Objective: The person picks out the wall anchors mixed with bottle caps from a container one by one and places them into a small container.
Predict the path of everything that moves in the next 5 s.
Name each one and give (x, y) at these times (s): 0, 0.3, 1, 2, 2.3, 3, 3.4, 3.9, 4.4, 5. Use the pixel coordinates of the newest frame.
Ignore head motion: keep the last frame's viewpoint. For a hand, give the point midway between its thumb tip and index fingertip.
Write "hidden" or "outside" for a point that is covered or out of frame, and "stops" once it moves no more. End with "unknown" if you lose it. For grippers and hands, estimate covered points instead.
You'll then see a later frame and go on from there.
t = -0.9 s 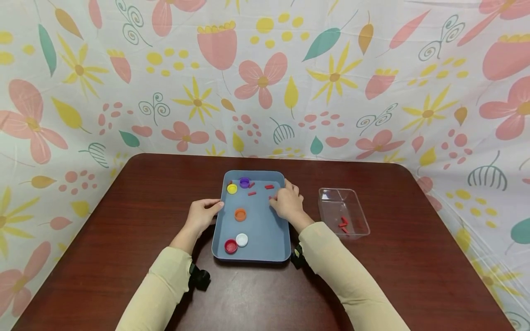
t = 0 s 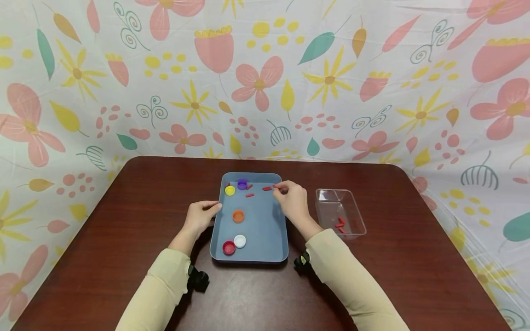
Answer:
red wall anchor: (274, 187) (281, 186) (300, 191) (326, 228) (326, 228) hidden hidden hidden hidden hidden
right hand: (283, 188) (289, 187) (309, 193) (351, 197) (348, 196) (320, 190) (304, 188) (292, 188) (281, 186) (277, 188)

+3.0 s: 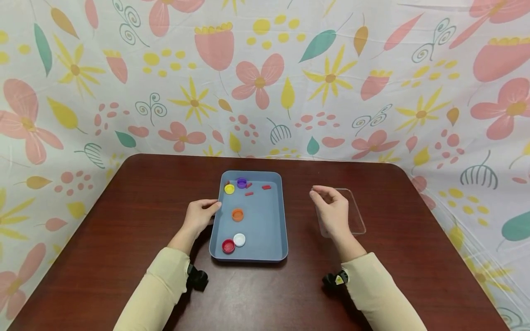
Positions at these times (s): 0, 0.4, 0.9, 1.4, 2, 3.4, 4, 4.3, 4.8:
right hand: (320, 189) (304, 187) (292, 186) (281, 185) (277, 186) (276, 193) stops

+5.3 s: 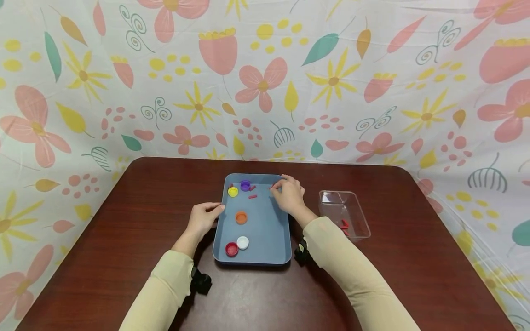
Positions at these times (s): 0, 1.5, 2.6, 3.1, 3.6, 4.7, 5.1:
red wall anchor: (271, 189) (321, 188) (334, 213) stops
right hand: (280, 191) (329, 185) (348, 193) (332, 189) (316, 186) (289, 187) (285, 186)

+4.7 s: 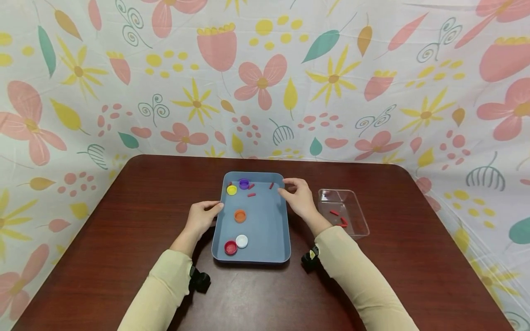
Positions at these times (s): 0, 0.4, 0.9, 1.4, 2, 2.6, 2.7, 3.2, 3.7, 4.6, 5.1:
red wall anchor: (272, 186) (272, 186) (272, 186) (272, 186) (272, 187) (273, 188) (273, 188) (276, 186) (285, 184) (305, 189) (328, 190)
right hand: (289, 185) (284, 185) (280, 185) (280, 185) (277, 192) (278, 195) (278, 194) (283, 188) (293, 185) (314, 191) (337, 192)

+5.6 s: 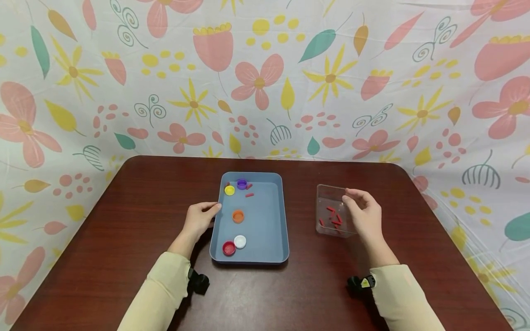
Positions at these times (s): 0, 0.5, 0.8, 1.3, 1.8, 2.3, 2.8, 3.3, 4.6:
right hand: (354, 194) (350, 194) (340, 192) (322, 190) (303, 189) (281, 187) (264, 188) (259, 190) (261, 203)

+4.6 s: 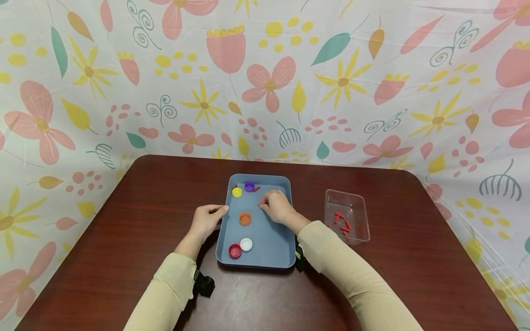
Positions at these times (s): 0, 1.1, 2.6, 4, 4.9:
red wall anchor: (260, 203) (259, 197) (278, 199) (335, 200) (336, 225)
right hand: (269, 206) (267, 198) (286, 199) (348, 203) (348, 199)

